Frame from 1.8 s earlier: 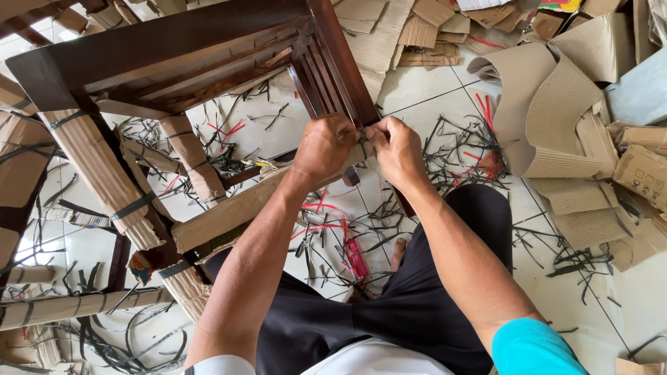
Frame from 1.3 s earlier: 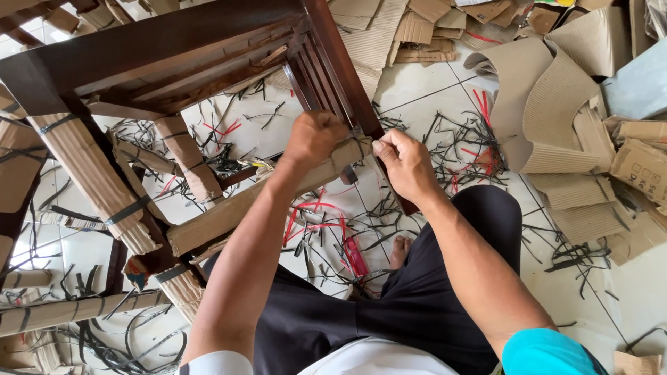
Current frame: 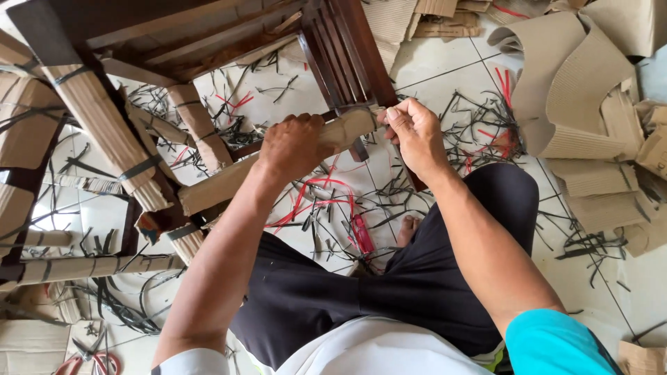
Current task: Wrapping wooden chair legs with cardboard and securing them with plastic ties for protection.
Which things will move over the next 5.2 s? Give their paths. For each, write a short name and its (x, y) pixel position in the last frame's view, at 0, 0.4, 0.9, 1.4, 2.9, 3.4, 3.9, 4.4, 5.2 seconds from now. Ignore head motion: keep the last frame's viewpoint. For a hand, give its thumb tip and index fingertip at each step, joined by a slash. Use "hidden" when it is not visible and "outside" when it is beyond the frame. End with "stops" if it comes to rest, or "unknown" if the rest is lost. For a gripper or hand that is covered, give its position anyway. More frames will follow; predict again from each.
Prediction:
left hand: (333, 150)/(317, 133) (336, 150)/(318, 136) (340, 149)/(320, 133) (341, 148)/(310, 133) (319, 159)/(312, 136) (303, 163)/(304, 139) (318, 172)/(310, 127) (326, 160)/(309, 152) (324, 148)/(305, 159)
right hand: (390, 108)/(386, 118) (385, 112)/(382, 121) (316, 169)/(319, 152) (331, 160)/(327, 163) (322, 158)/(314, 166) (320, 147)/(309, 158) (310, 138)/(328, 144) (318, 143)/(306, 120) (315, 136)/(322, 134)

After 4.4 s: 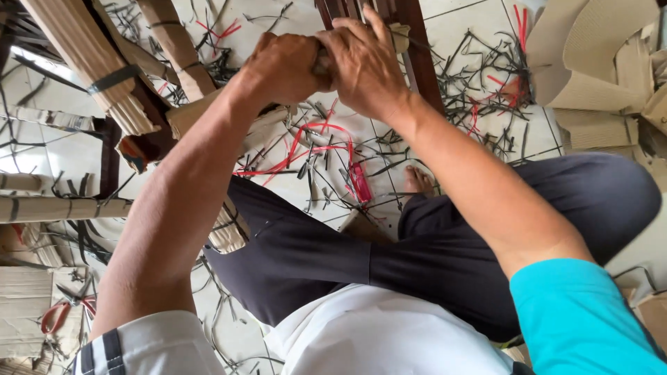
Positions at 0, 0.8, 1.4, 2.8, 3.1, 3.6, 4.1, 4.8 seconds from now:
black plastic tie: hidden hidden hidden hidden (462, 36) (458, 41) outside outside
left hand: (336, 85)/(317, 75) (336, 69)/(313, 82) (343, 60)/(307, 84) (346, 45)/(326, 53) (342, 47)/(326, 51) (347, 42)/(328, 44) (344, 35)/(335, 25) outside
right hand: (327, 64)/(316, 32) (326, 54)/(332, 54) (333, 38)/(337, 42) (454, 62)/(453, 67) (453, 72)/(450, 77) (449, 73)/(454, 57) outside (344, 4)/(340, 6)

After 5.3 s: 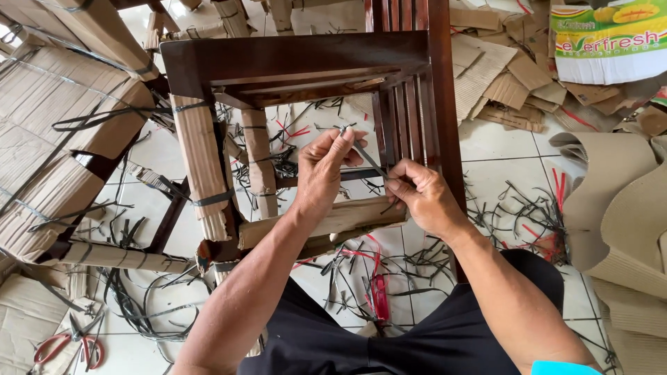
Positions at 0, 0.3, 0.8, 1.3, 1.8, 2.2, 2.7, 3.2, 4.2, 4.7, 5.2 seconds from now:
black plastic tie: (369, 159) (365, 167) (369, 168) (385, 158) (386, 169) (389, 169) (377, 179) (371, 164) (385, 162) stops
left hand: (349, 130)/(361, 134) (332, 126)/(349, 131) (362, 135)/(370, 142) (380, 151)/(381, 151) (380, 157)/(379, 157) (387, 163)/(387, 159) (385, 159)/(375, 164) (371, 143)/(367, 157) (396, 165)/(393, 175) (394, 171)/(391, 169) (382, 169)/(385, 166)
right hand: (388, 183)/(386, 188) (383, 183)/(382, 188) (380, 181)/(374, 186) (385, 171)/(379, 185) (389, 182)/(384, 201) (390, 179)/(384, 197) (374, 191)/(375, 187) (375, 185)/(373, 191) (386, 181)/(381, 194) (389, 179)/(387, 184) (395, 176)/(389, 177)

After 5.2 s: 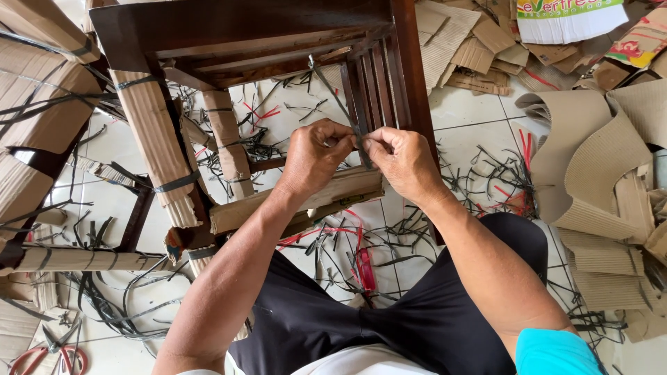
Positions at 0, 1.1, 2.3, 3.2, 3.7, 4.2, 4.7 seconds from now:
black plastic tie: (356, 131) (358, 136) (359, 137) (358, 137) (359, 135) (358, 112) (362, 106)
left hand: (353, 138)/(356, 134) (352, 141)/(353, 142) (349, 145)/(348, 146) (350, 141)/(352, 145) (343, 142)/(342, 144) (306, 120)/(309, 121) (286, 112)/(286, 113)
right hand: (366, 144)/(361, 145) (366, 143)/(363, 143) (366, 144)/(362, 142) (366, 142)/(362, 140) (374, 142)/(367, 138) (421, 112)/(420, 112) (433, 109)/(433, 110)

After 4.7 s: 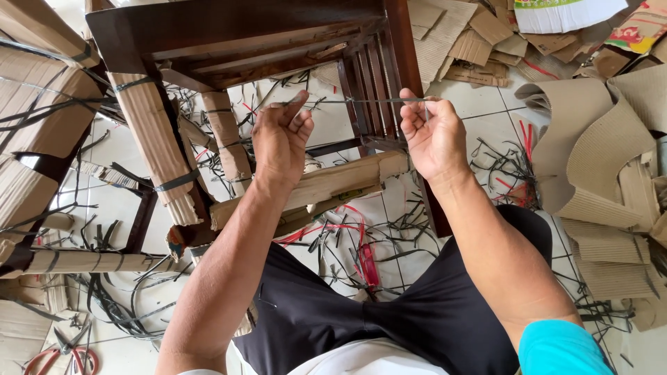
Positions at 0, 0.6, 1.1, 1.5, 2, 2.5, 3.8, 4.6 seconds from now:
black plastic tie: (356, 101) (438, 93) (405, 112) (370, 123) (366, 125) (366, 135) (371, 132) (370, 127)
left hand: (282, 109)/(281, 110) (293, 110)/(297, 108) (311, 99)/(324, 112) (339, 130)/(335, 110) (342, 124)/(340, 122) (346, 122)/(352, 121) (363, 136)/(368, 143) (342, 125)/(350, 134)
right hand: (427, 101)/(427, 102) (459, 89)/(458, 91) (425, 106)/(426, 106) (396, 121)/(398, 120) (390, 125)/(391, 124) (388, 121)/(391, 119) (407, 121)/(389, 85) (398, 101)/(386, 119)

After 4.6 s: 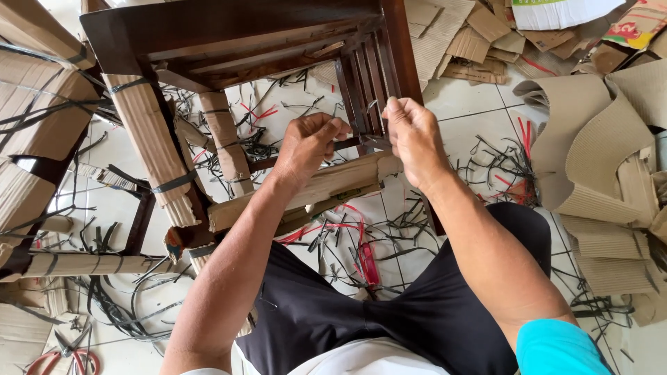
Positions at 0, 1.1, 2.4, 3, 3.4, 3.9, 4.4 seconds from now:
black plastic tie: (367, 125) (351, 123) (353, 135) (356, 135) (357, 132) (355, 123) (348, 123)
left hand: (339, 122)/(347, 132) (354, 116)/(358, 124) (348, 124)/(349, 131) (353, 124)/(350, 131) (353, 125)/(350, 133) (347, 120)/(342, 128) (337, 122)/(340, 127)
right hand: (395, 98)/(382, 116) (348, 132)/(350, 134) (382, 107)/(381, 112) (363, 117)/(367, 138) (365, 115)/(370, 141) (376, 110)/(370, 123) (351, 128)/(351, 137)

